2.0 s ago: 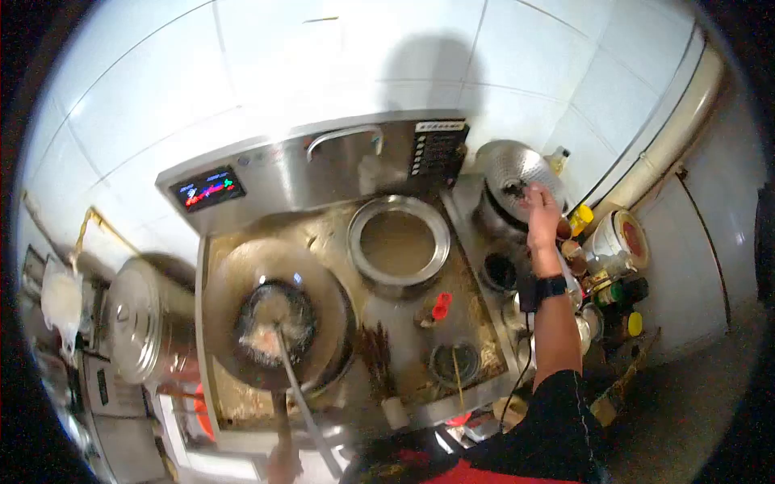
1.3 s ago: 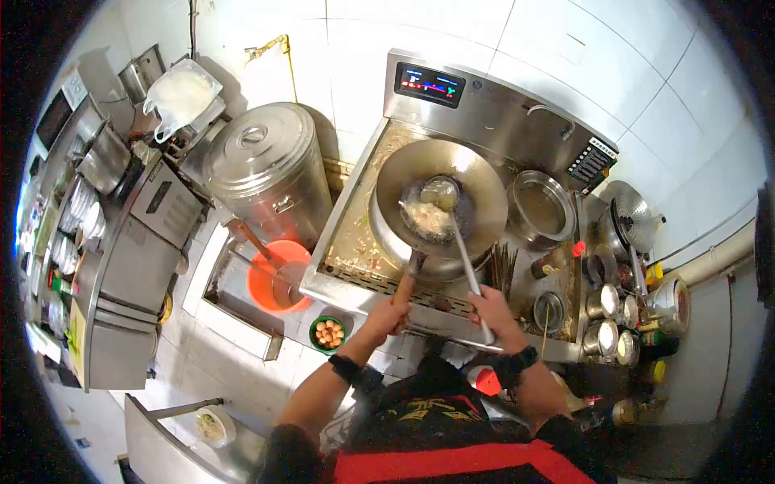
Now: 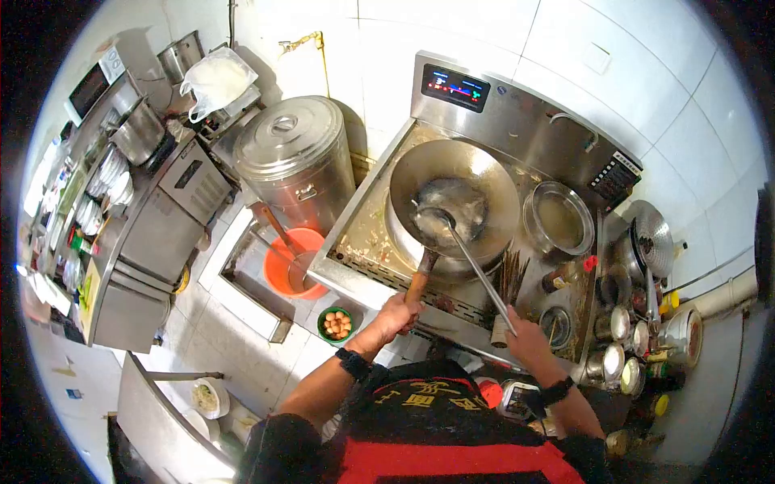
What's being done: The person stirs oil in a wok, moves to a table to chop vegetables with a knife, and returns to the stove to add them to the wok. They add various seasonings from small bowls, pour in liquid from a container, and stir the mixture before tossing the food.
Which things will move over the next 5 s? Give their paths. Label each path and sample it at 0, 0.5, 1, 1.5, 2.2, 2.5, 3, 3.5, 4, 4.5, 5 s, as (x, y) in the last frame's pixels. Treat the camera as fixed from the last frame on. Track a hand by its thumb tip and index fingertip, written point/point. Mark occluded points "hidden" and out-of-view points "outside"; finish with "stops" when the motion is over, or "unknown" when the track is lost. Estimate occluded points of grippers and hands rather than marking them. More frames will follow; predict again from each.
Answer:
long steel ladle: (476, 269) (466, 256) (468, 251) (470, 250) (475, 276) (496, 253) (484, 262) (464, 277) (492, 254) (466, 266) (465, 266)
pale meat strips: (446, 218) (451, 206) (456, 211) (448, 213) (442, 216) (457, 211) (445, 214) (440, 213) (447, 214) (442, 217) (430, 215)
right hand: (509, 333)/(511, 306) (482, 318)/(491, 294) (485, 315)/(495, 292) (489, 315)/(495, 293) (501, 309)/(485, 304) (506, 314)/(501, 306) (491, 295)/(487, 294) (488, 305)/(471, 301) (496, 307)/(494, 301) (472, 312)/(474, 307) (486, 307)/(485, 310)

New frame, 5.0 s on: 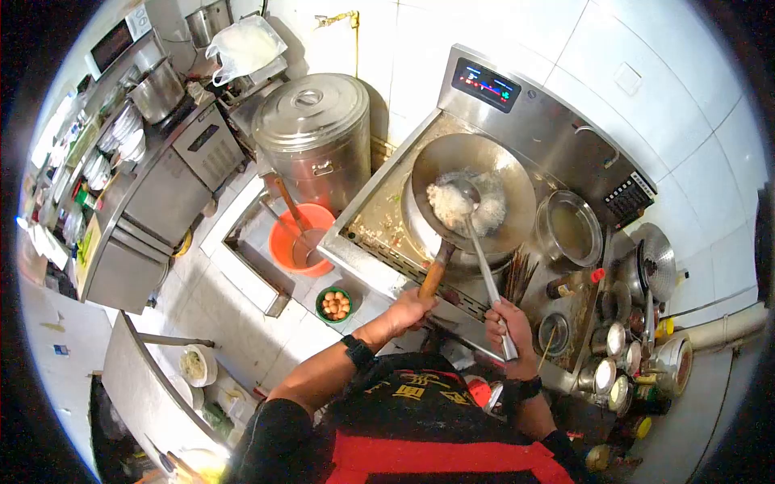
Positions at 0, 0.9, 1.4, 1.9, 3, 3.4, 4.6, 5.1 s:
long steel ladle: (482, 260) (475, 254) (471, 260) (481, 258) (497, 249) stops
cleaver with wooden handle: hidden hidden hidden hidden outside outside outside (182, 453)
chopped carrot and green pepper strips: hidden hidden hidden hidden (225, 483) (225, 483) (225, 483) (214, 470)
pale meat strips: (453, 204) (466, 205) (473, 205) (466, 207) stops
left hand: (439, 299)/(430, 304) (420, 310)/(424, 312) (437, 298)/(432, 306) (430, 292)/(425, 301) (310, 447)/(318, 450) (251, 482)/(247, 483) outside outside
right hand: (498, 303)/(496, 306) (484, 316)/(485, 296) (476, 318)/(480, 300) (484, 310)/(488, 298) (510, 274)/(512, 261) (385, 264)/(385, 244) (157, 462)/(158, 476) (173, 430)/(178, 427)

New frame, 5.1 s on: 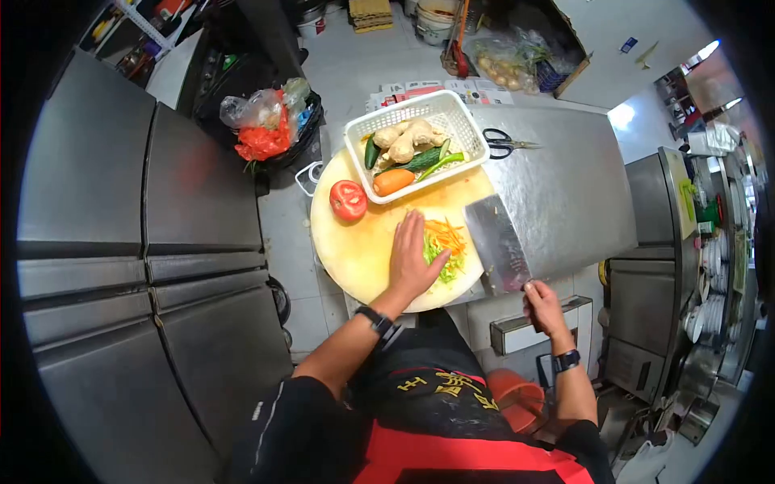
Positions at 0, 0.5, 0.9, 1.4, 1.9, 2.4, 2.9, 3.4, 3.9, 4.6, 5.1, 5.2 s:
cleaver with wooden handle: (499, 246) (444, 257) (443, 260) (536, 429) outside outside outside outside (502, 443) hidden hidden hidden
chopped carrot and green pepper strips: (444, 249) (438, 241) (443, 241) (543, 395) outside outside outside stops
left hand: (443, 253)/(417, 219) (451, 264)/(432, 226) (450, 273)/(443, 238) (529, 445)/(561, 439) outside outside outside outside (422, 444)/(438, 437) (412, 311)/(401, 292) outside outside
right hand: (528, 285)/(524, 294) (456, 305)/(457, 316) (434, 319)/(430, 329) (484, 457)/(474, 455) outside outside outside outside (541, 478)/(547, 471) outside outside outside

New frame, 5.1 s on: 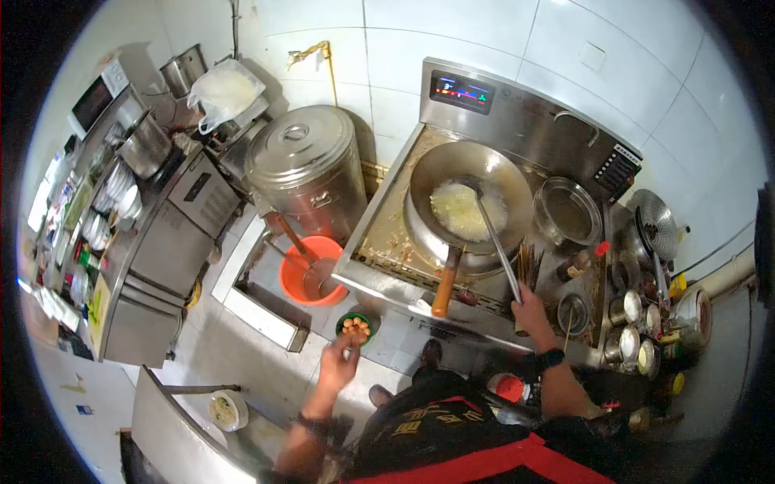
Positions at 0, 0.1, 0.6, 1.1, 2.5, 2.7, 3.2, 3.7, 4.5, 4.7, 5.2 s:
long steel ladle: (496, 242) (502, 241) (496, 258) (484, 234) (503, 244) (486, 252) (493, 253) (520, 268) (514, 245) (486, 265) (498, 234)
chopped carrot and green pepper strips: (461, 211) (461, 210) (456, 205) (457, 208) (469, 204) (466, 192) (464, 200) (468, 196) (463, 210) stops
left hand: (359, 347)/(361, 333) (391, 307)/(391, 291) (462, 286)/(461, 290) (454, 284)/(453, 291) (459, 283)/(460, 286) (458, 283)/(459, 285) (458, 284)/(461, 285) (460, 285)/(463, 286) (459, 283)/(456, 287) (459, 283)/(456, 287) (452, 283)/(450, 286)
right hand: (515, 304)/(525, 283) (519, 303)/(525, 282) (527, 301)/(514, 293) (503, 298)/(509, 269) (517, 307)/(524, 282) (508, 319)/(513, 296) (517, 323)/(523, 299) (562, 340)/(559, 315) (512, 306)/(518, 284) (493, 301)/(488, 294) (502, 282)/(508, 258)

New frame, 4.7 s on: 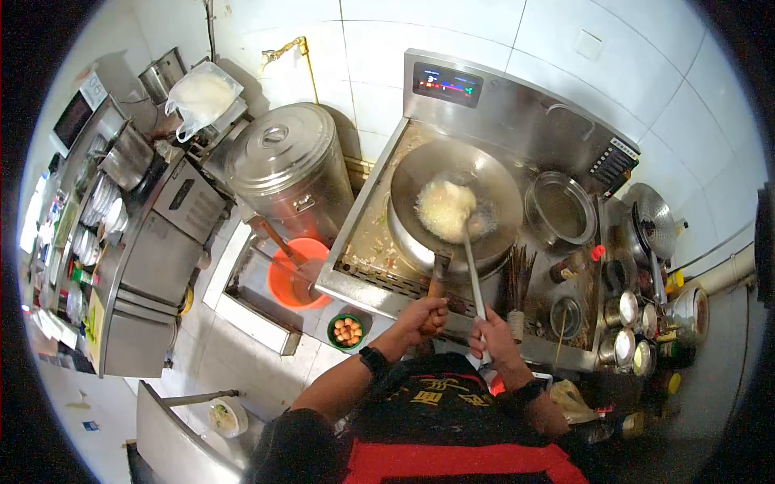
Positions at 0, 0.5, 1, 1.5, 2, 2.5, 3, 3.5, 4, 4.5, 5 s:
wok with wooden handle: (455, 200) (456, 200) (456, 199) (456, 200) (461, 206) (571, 180) (633, 176) (646, 186) (658, 172) (652, 161) (505, 190)
long steel ladle: (473, 276) (485, 242) (478, 263) (512, 267) (565, 267) (677, 234) (692, 263) (688, 271) (687, 274) (695, 273) (690, 278)
chopped carrot and green pepper strips: (447, 209) (446, 214) (447, 208) (456, 200) (497, 217) (624, 192) (661, 205) (661, 217) (659, 234) (652, 235) (652, 235)
left hand: (444, 299)/(442, 302) (436, 298)/(435, 301) (434, 293)/(438, 299) (446, 288)/(441, 296) (445, 292)/(450, 308) (615, 256)/(616, 264) (672, 217)/(675, 219) (681, 213)/(682, 213) (681, 220)/(679, 218) (676, 212)/(674, 215) (544, 284)/(544, 286)
right hand: (480, 317)/(476, 308) (490, 296)/(496, 269) (516, 338)/(514, 307) (517, 354)/(531, 330) (570, 345)/(573, 327) (667, 303)/(670, 288) (683, 305)/(681, 299) (678, 312)/(679, 303) (679, 314)/(681, 311) (684, 310)/(683, 303) (685, 319)/(684, 319)

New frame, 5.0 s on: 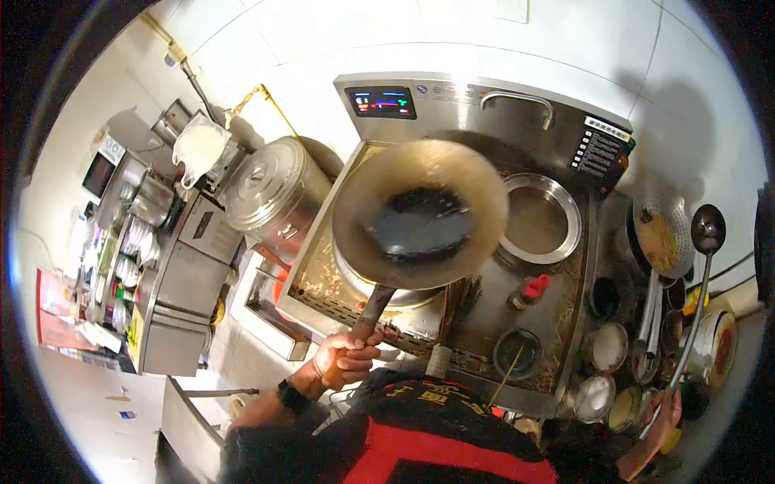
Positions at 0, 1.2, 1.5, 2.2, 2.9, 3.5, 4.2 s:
wok with wooden handle: (419, 214) (391, 222) stops
long steel ladle: (695, 321) (728, 296) (724, 324) (693, 303) (715, 306) (511, 268) (464, 293)
chopped carrot and green pepper strips: (659, 241) (659, 241) (660, 246) (694, 225) (698, 225) (642, 241) (674, 241)
perforated steel strainer: (662, 235) (662, 235) (664, 233) (696, 212) (701, 213) (648, 232) (681, 230)
left hand: (356, 341)/(366, 342) (658, 312)/(660, 324) (651, 316)/(652, 325) (676, 268)/(678, 284) (676, 265)/(677, 286) (635, 289)/(632, 294) (303, 282)/(305, 281)
right hand: (673, 388)/(675, 382) (691, 353)/(685, 343) (682, 371)/(680, 364) (664, 332)/(657, 346) (684, 353)/(677, 357) (545, 352)/(531, 351) (569, 356)/(560, 357)

